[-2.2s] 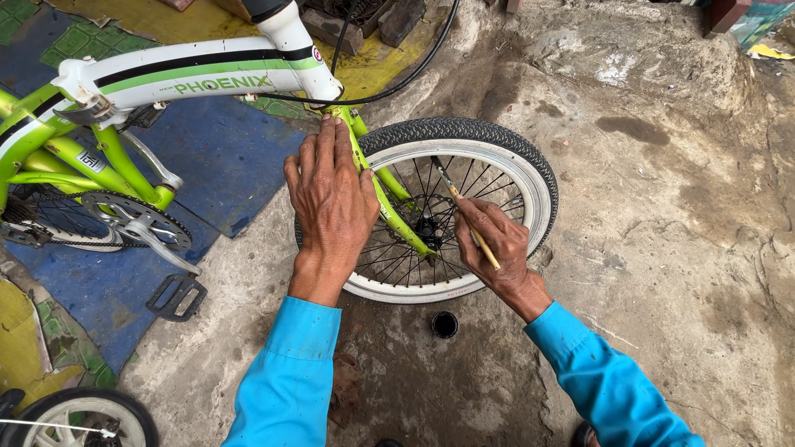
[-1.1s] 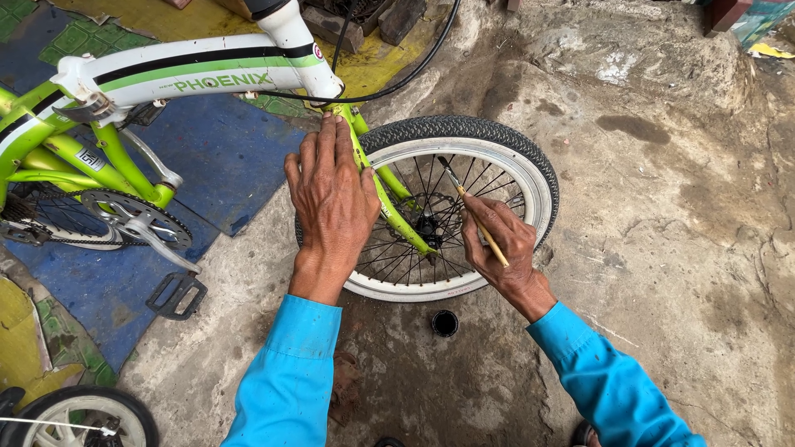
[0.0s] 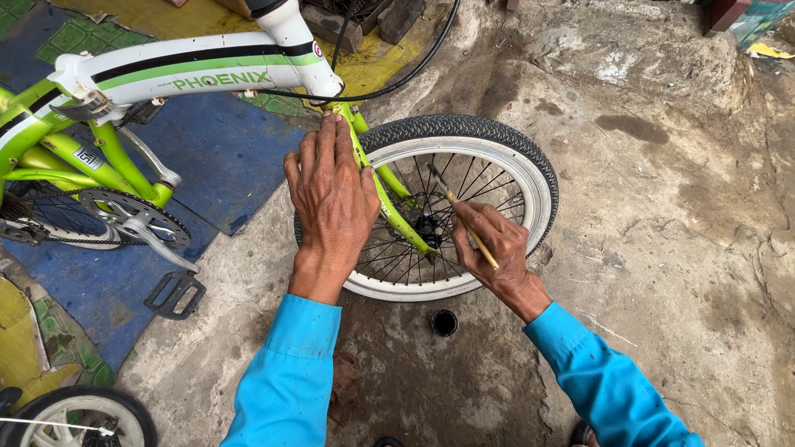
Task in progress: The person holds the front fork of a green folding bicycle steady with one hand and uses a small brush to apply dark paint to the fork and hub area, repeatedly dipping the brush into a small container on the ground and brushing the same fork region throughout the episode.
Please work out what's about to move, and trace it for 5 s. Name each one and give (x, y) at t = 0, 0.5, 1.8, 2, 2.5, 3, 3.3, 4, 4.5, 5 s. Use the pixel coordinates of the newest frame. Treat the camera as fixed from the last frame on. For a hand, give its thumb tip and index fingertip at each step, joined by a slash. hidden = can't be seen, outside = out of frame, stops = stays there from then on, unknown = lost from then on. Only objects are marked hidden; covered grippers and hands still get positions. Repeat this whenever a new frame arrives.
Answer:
small wooden-handled paintbrush: (465, 217) (464, 228) (465, 243) (468, 238) (469, 237) (470, 240) (469, 238) (465, 244) (461, 251) (455, 252)
right hand: (456, 220)/(453, 203) (455, 226)/(449, 211) (453, 237)/(448, 228) (456, 235)/(451, 225) (456, 231)/(452, 222) (456, 234)/(450, 226) (455, 234)/(450, 221) (456, 240)/(451, 232) (451, 247)/(443, 240) (448, 248)/(442, 241)

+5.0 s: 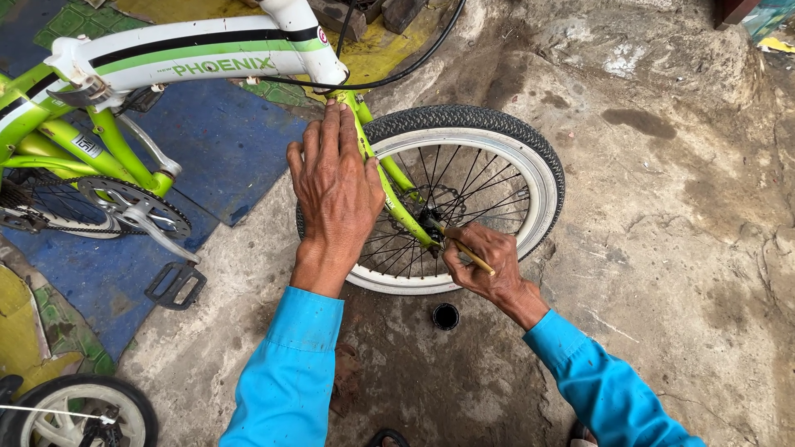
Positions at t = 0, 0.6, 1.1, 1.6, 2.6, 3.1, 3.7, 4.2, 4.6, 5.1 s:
small wooden-handled paintbrush: (460, 246) (457, 246) (462, 245) (466, 245) (465, 241) (473, 241) stops
right hand: (453, 242)/(446, 234) (450, 241)/(445, 233) (453, 238)/(449, 231) (459, 239)/(455, 234) (458, 238)/(450, 236) (463, 237)/(455, 235) (470, 237)/(461, 230) (467, 236)/(457, 234) (472, 236)/(464, 233) (471, 240)/(463, 237)

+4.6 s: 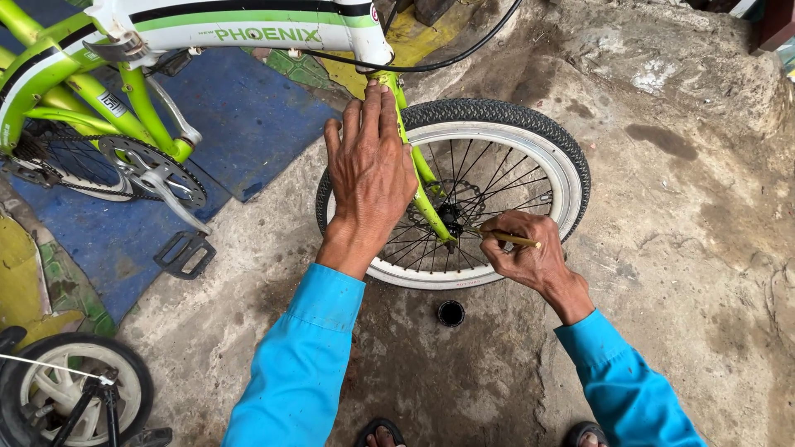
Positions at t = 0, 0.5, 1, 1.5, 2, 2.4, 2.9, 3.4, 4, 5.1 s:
small wooden-handled paintbrush: (499, 236) (495, 237) (495, 231) (487, 238) (494, 232) (509, 255) (466, 297) (464, 303) (465, 304) (491, 215)
right hand: (493, 235)/(484, 232) (491, 239)/(482, 235) (486, 230)/(475, 222) (479, 236)/(469, 231) (486, 230)/(475, 223) (501, 264)/(495, 268) (461, 304)/(458, 299) (457, 305)/(455, 300) (456, 306)/(454, 301) (481, 215)/(474, 199)

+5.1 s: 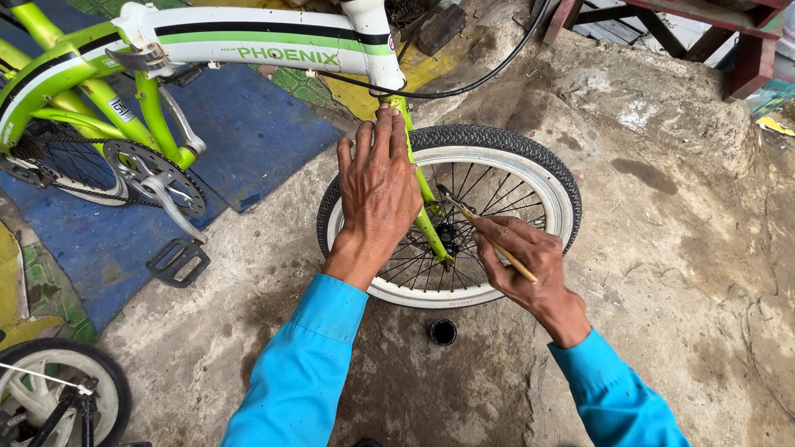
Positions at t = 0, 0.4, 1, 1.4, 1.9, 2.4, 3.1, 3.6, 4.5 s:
small wooden-handled paintbrush: (488, 236) (475, 221) (469, 217) (470, 217) (472, 220) (475, 217) (467, 216) (466, 222) (479, 226)
right hand: (479, 236)/(473, 220) (468, 225)/(462, 207) (463, 223)/(457, 206) (462, 221)/(456, 204) (465, 225)/(461, 206) (466, 217)/(464, 198) (459, 217)/(455, 199) (460, 228)/(455, 209) (470, 223)/(465, 210)

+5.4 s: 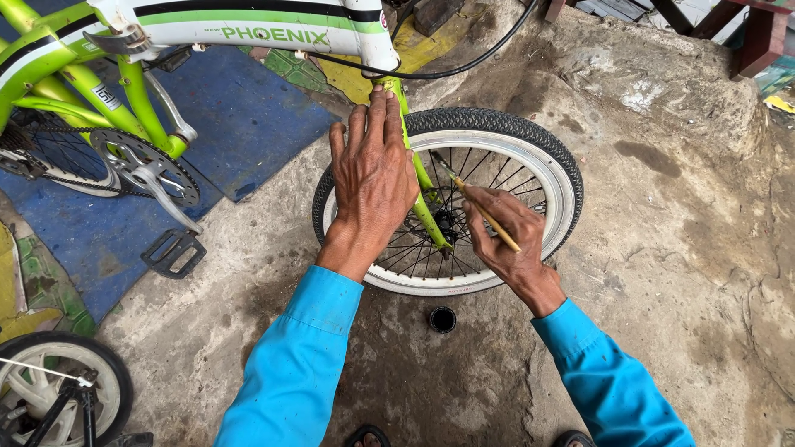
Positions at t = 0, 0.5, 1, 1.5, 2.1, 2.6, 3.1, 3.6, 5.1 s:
small wooden-handled paintbrush: (476, 204) (476, 218) (480, 229) (479, 225) (488, 227) (495, 220) (490, 211) (484, 215) (492, 240)
right hand: (467, 206)/(463, 191) (470, 220)/(463, 207) (472, 226)/(465, 215) (470, 223)/(467, 210) (479, 224)/(473, 215) (478, 211)/(477, 205) (475, 206)/(475, 197) (471, 210)/(469, 200) (483, 235)/(478, 230)

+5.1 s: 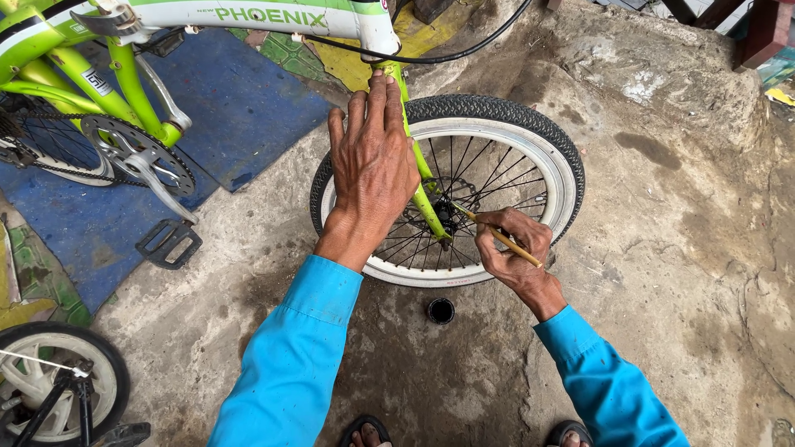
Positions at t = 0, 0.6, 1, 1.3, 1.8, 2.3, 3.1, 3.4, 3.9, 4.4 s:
small wooden-handled paintbrush: (492, 231) (500, 220) (498, 226) (493, 230) (495, 233) (493, 227) (474, 190) (492, 221) (497, 249) (502, 256)
right hand: (483, 226)/(478, 220) (485, 211)/(482, 207) (485, 218)/(482, 214) (483, 224)/(478, 221) (486, 228)/(480, 223) (479, 220)/(475, 215) (465, 186)/(463, 177) (477, 211)/(472, 205) (487, 243)/(481, 238) (493, 248)/(488, 242)

